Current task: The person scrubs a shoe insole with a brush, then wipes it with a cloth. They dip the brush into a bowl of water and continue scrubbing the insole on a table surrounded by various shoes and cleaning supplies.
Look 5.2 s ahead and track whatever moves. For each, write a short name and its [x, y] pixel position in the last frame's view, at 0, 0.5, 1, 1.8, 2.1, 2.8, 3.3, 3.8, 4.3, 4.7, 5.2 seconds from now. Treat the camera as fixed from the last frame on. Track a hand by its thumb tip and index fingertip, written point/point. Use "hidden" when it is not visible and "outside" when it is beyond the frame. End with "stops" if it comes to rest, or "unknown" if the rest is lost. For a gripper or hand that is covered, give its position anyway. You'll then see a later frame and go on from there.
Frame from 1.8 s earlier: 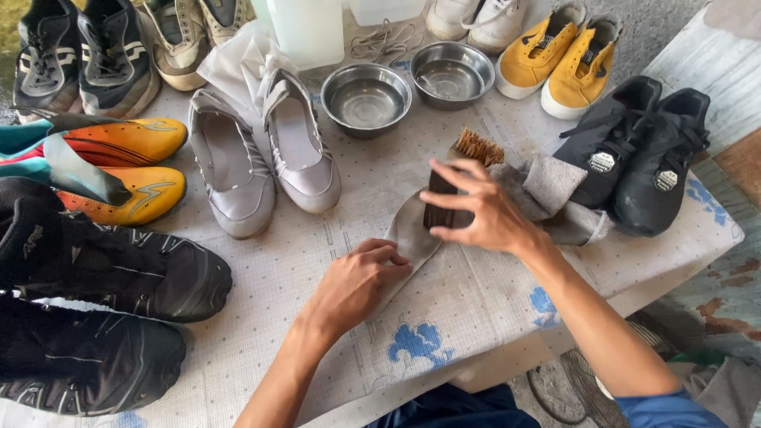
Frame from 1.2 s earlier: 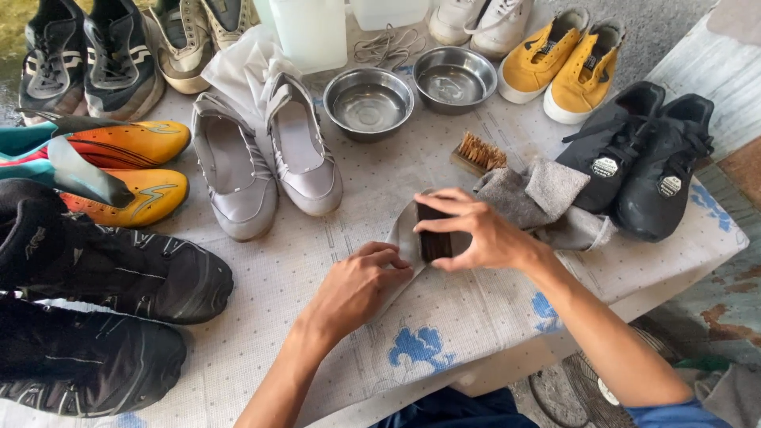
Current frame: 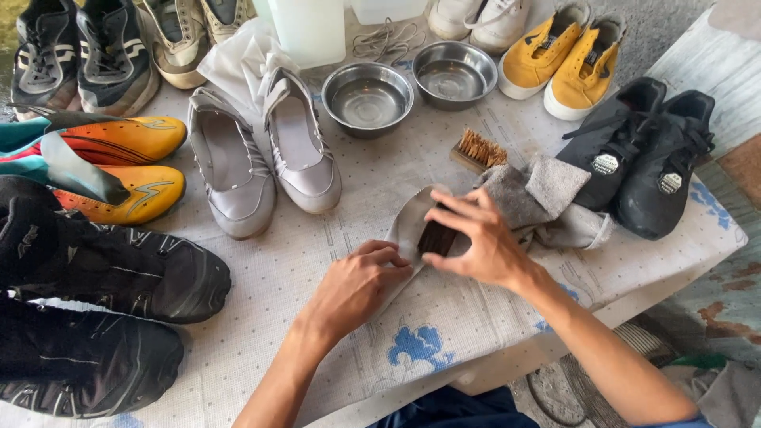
gray shoe insole: [398, 254] [399, 256] [399, 252] [400, 252] [399, 252] [399, 255] [403, 254] [403, 254] [408, 256] [417, 263] [437, 272]
dark wooden scrub brush: [444, 231] [443, 234] [441, 231] [439, 234] [439, 230] [442, 212] [447, 204] [458, 193] [451, 193] [446, 198] [433, 196]
left hand: [397, 273]/[409, 278] [397, 274]/[409, 281] [402, 273]/[412, 278] [398, 272]/[412, 275] [398, 273]/[413, 277] [409, 283]/[409, 276] [409, 281]/[409, 274] [409, 283]/[410, 275] [411, 284]/[411, 277] [436, 297]/[424, 277] [450, 341]/[448, 300]
right hand: [422, 259]/[425, 221] [424, 259]/[426, 225] [421, 260]/[422, 224] [424, 266]/[422, 230] [424, 263]/[422, 227] [427, 242]/[421, 207] [432, 235]/[426, 202] [442, 223]/[433, 189] [431, 219]/[432, 188] [431, 227]/[433, 183] [419, 222]/[417, 183]

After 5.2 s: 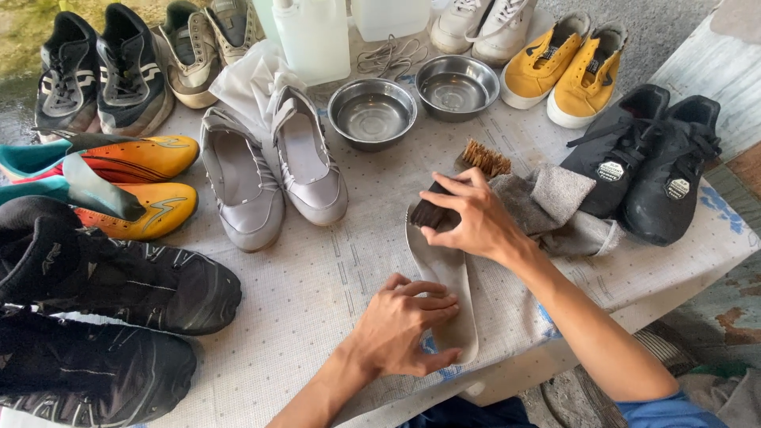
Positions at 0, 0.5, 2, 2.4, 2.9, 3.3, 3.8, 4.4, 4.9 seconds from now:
dark wooden scrub brush: [438, 206] [431, 202] [440, 204] [444, 193] [450, 186] [456, 189] [449, 205] [445, 205] [438, 208]
left hand: [458, 351]/[455, 309] [457, 367]/[456, 309] [456, 368]/[456, 312] [457, 371]/[457, 310] [454, 347]/[457, 312] [458, 336]/[458, 314] [449, 328]/[458, 314] stops
right hand: [424, 232]/[422, 193] [420, 227]/[415, 191] [429, 230]/[421, 194] [433, 217]/[428, 179] [437, 212]/[433, 178] [446, 216]/[436, 181] [440, 231]/[426, 194] [431, 239]/[425, 198] [426, 235]/[422, 197]

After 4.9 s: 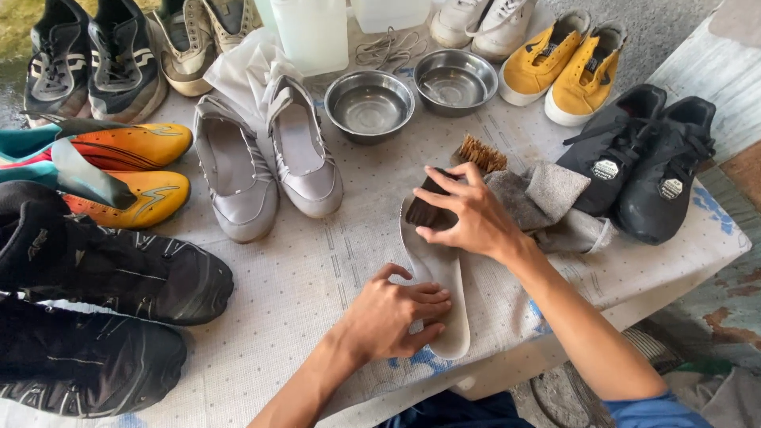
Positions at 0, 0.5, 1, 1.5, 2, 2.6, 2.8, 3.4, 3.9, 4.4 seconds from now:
dark wooden scrub brush: [433, 203] [426, 205] [425, 205] [424, 206] [424, 210] [420, 220] [423, 203] [421, 205] [421, 196] [426, 191]
right hand: [420, 230]/[417, 191] [417, 232]/[409, 193] [417, 231]/[407, 194] [414, 232]/[408, 193] [411, 236]/[407, 194] [407, 250]/[399, 207] [410, 230]/[407, 189] [409, 231]/[407, 192] [406, 221]/[407, 183] [408, 214]/[411, 176]

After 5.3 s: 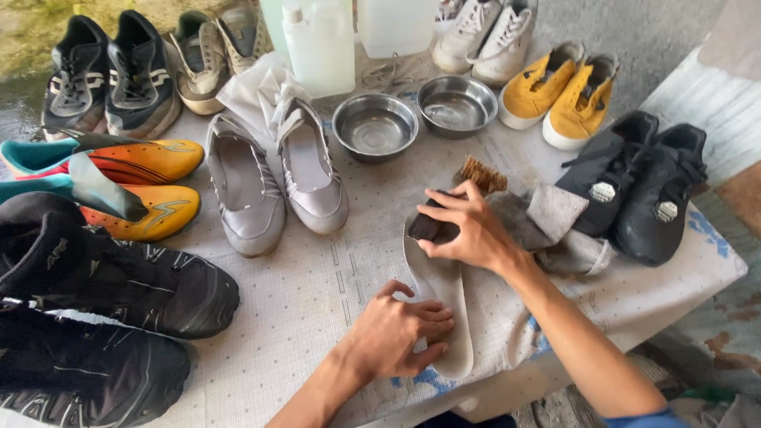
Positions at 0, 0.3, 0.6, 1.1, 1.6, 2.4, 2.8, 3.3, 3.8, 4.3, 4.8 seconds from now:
dark wooden scrub brush: [435, 220] [442, 208] [448, 205] [452, 217] [453, 230] [448, 222] [434, 216] [439, 226] [455, 246] [463, 251] [462, 251]
right hand: [422, 244]/[419, 207] [422, 234]/[427, 195] [431, 227]/[435, 191] [434, 242]/[438, 205] [431, 255]/[438, 215] [434, 247]/[432, 209] [415, 242]/[419, 200] [429, 254]/[422, 214] [448, 279]/[434, 240] [459, 283]/[443, 243] [461, 284]/[443, 242]

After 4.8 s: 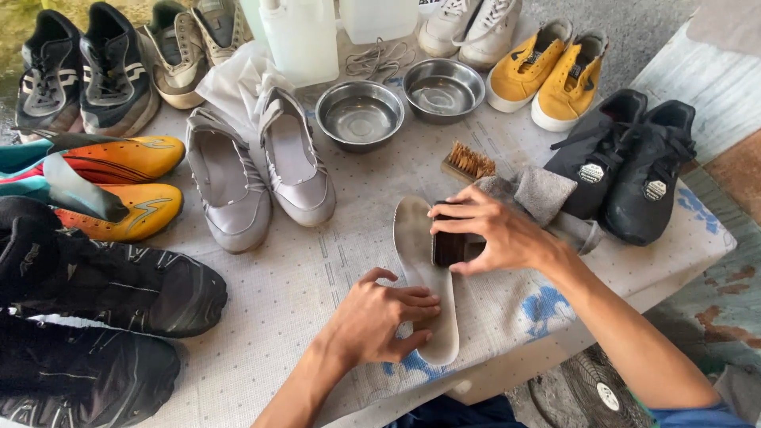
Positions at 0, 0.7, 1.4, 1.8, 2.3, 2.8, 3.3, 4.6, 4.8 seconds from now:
gray shoe insole: [427, 278] [403, 261] [392, 255] stops
dark wooden scrub brush: [452, 238] [447, 217] [450, 226] [447, 231] [448, 232] [452, 228] [455, 219] [434, 231] [437, 221]
left hand: [428, 332]/[438, 312] [376, 293]/[398, 293] [400, 280]/[394, 270] stops
right hand: [451, 270]/[432, 229] [440, 249]/[431, 211] [431, 252]/[429, 216] [426, 260]/[425, 224] [427, 257]/[430, 222] [433, 252]/[434, 218] [436, 244]/[441, 210] [418, 259]/[418, 223] [421, 247]/[424, 211]

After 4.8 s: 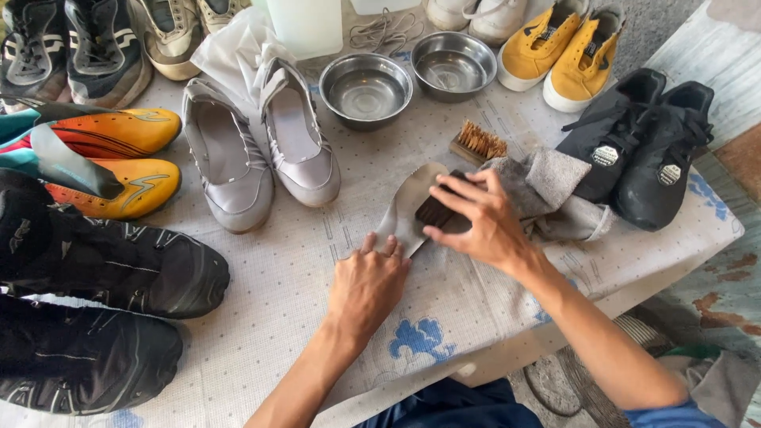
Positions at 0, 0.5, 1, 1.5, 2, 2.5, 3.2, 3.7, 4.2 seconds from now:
gray shoe insole: [398, 233] [397, 234] [399, 232] [397, 233] [398, 234] [396, 234] [404, 237] [415, 242] [412, 242]
dark wooden scrub brush: [445, 203] [437, 217] [434, 225] [433, 224] [443, 208] [441, 189] [451, 125] [373, 72] [352, 91]
left hand: [408, 259]/[400, 248] [409, 261]/[400, 249] [408, 262]/[401, 248] [404, 264]/[399, 250] [404, 265]/[401, 251] [402, 262]/[399, 250] [432, 284]/[399, 263] [429, 276]/[402, 290] [427, 287]/[399, 291]
right hand: [427, 230]/[432, 193] [420, 244]/[421, 207] [417, 253]/[418, 216] [420, 251]/[417, 213] [429, 237]/[426, 201] [431, 218]/[422, 184] [472, 125]/[453, 111] [349, 86]/[360, 64] [328, 88]/[353, 48]

